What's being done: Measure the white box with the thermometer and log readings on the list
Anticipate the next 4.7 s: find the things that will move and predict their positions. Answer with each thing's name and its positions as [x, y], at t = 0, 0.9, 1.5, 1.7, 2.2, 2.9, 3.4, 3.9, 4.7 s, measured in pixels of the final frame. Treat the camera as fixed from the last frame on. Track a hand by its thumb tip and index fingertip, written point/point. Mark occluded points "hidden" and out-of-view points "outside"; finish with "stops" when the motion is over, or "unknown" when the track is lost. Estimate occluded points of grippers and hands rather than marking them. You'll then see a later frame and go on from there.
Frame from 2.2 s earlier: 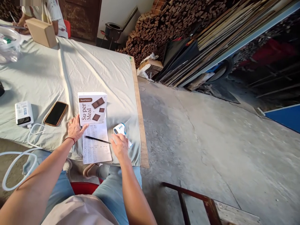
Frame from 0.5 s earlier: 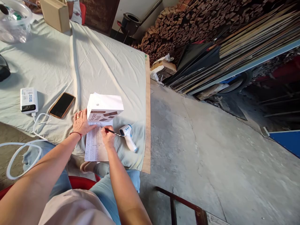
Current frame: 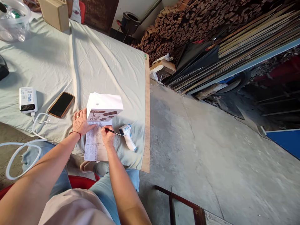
white Super Meal box: [104, 109] [104, 109] [104, 109] [104, 108] [93, 97] [91, 97] [99, 106] stops
white infrared thermometer: [127, 136] [127, 136] [127, 136] [127, 136] [127, 136] [127, 136] [127, 136] [121, 131] [102, 127]
black pen: [114, 132] [114, 132] [115, 132] [115, 132] [98, 142] [96, 137] stops
left hand: [95, 124]/[86, 108] [96, 123]/[86, 108] [91, 121]/[86, 107] [90, 120]/[85, 107] [87, 115]/[84, 107] [86, 115]/[82, 108] [89, 116]/[83, 105] [87, 114]/[85, 107] [87, 114]/[85, 108]
right hand: [104, 128]/[103, 129] [104, 128]/[104, 129] [105, 128]/[105, 129] [108, 128]/[107, 128] [106, 139]/[103, 135] [103, 97]/[104, 98] [110, 125]/[112, 120] [116, 135]/[116, 135] [99, 130]/[97, 130]

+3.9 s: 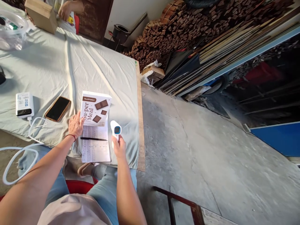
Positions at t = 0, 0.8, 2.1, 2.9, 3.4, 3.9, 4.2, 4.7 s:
white infrared thermometer: [115, 132] [98, 129] [121, 134] [122, 138] stops
black pen: [93, 139] [93, 139] [93, 139] [114, 142] [106, 135] stops
left hand: [82, 118]/[81, 111] [83, 118]/[81, 112] [87, 120]/[81, 112] [91, 126]/[82, 113] stops
right hand: [111, 136]/[111, 137] [94, 132]/[93, 133] [116, 139]/[122, 134] [104, 136]/[103, 136] [98, 132]/[97, 133] stops

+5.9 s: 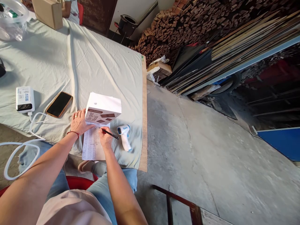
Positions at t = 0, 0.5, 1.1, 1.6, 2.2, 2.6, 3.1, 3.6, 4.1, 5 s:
white Super Meal box: [103, 109] [103, 109] [102, 108] [99, 105] [100, 104] [100, 104] [99, 105] [101, 106] stops
white infrared thermometer: [125, 136] [125, 136] [125, 136] [121, 130] [108, 107] [107, 107] [114, 117] [125, 131] [126, 135] [126, 135]
black pen: [110, 133] [110, 133] [99, 139] [99, 140] [99, 140] [99, 140] [99, 140] [99, 140] [101, 131] [109, 134]
left hand: [95, 125]/[86, 109] [94, 124]/[85, 109] [88, 122]/[84, 106] [86, 114]/[86, 110] [86, 115]/[85, 110] [87, 116]/[85, 110] [88, 116]/[85, 110] [91, 120]/[84, 108] [93, 122]/[82, 106] [95, 125]/[83, 106]
right hand: [101, 129]/[100, 130] [101, 129]/[100, 130] [109, 137]/[107, 132] [118, 133]/[120, 133] [105, 109]/[103, 115] [103, 109]/[101, 114] [108, 119]/[108, 119] [123, 134]/[128, 131] [107, 135]/[106, 135] [101, 130]/[100, 130]

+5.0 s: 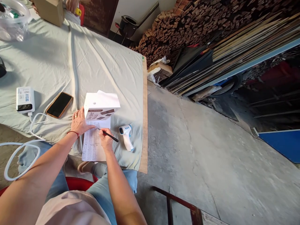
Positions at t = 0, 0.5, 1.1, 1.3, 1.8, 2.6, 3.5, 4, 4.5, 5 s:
white infrared thermometer: [127, 136] [127, 136] [127, 136] [127, 136] [127, 136] [127, 136] [122, 126] [108, 111] [109, 114] [121, 127]
black pen: [110, 136] [111, 136] [111, 136] [111, 136] [111, 136] [109, 139] [97, 138] stops
left hand: [95, 126]/[84, 106] [95, 126]/[84, 106] [95, 126]/[84, 106] [94, 126]/[84, 106] [95, 126]/[84, 106] [90, 119]/[83, 107] [85, 114]/[84, 110] [85, 114]/[84, 110] [88, 116]/[84, 110] [91, 120]/[83, 108]
right hand: [101, 130]/[100, 131] [102, 130]/[101, 132] [102, 131]/[101, 132] [102, 131]/[101, 132] [103, 131]/[102, 132] [108, 131]/[106, 129] [118, 129]/[116, 131] [106, 113]/[102, 117] [105, 115]/[103, 118] [117, 130]/[121, 128]

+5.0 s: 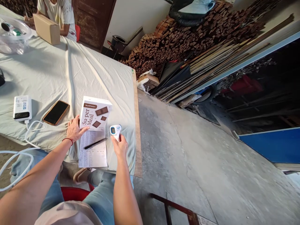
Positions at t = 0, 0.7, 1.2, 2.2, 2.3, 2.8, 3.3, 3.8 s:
white infrared thermometer: [116, 133] [122, 141] stops
black pen: [95, 144] [93, 138] [108, 141] [106, 141] [106, 141] [107, 141] stops
right hand: [112, 136]/[116, 134] [101, 143]/[99, 142] [97, 137]/[97, 137] stops

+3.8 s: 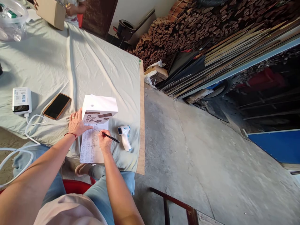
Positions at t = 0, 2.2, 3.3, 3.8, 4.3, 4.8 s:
white infrared thermometer: [125, 137] [104, 113] [122, 139] stops
black pen: [111, 137] [94, 143] stops
left hand: [92, 125]/[82, 108] [83, 116]/[82, 112] [87, 124]/[80, 110] stops
right hand: [101, 132]/[100, 133] [101, 115]/[97, 118] [103, 142]/[101, 136] [102, 143]/[100, 138] stops

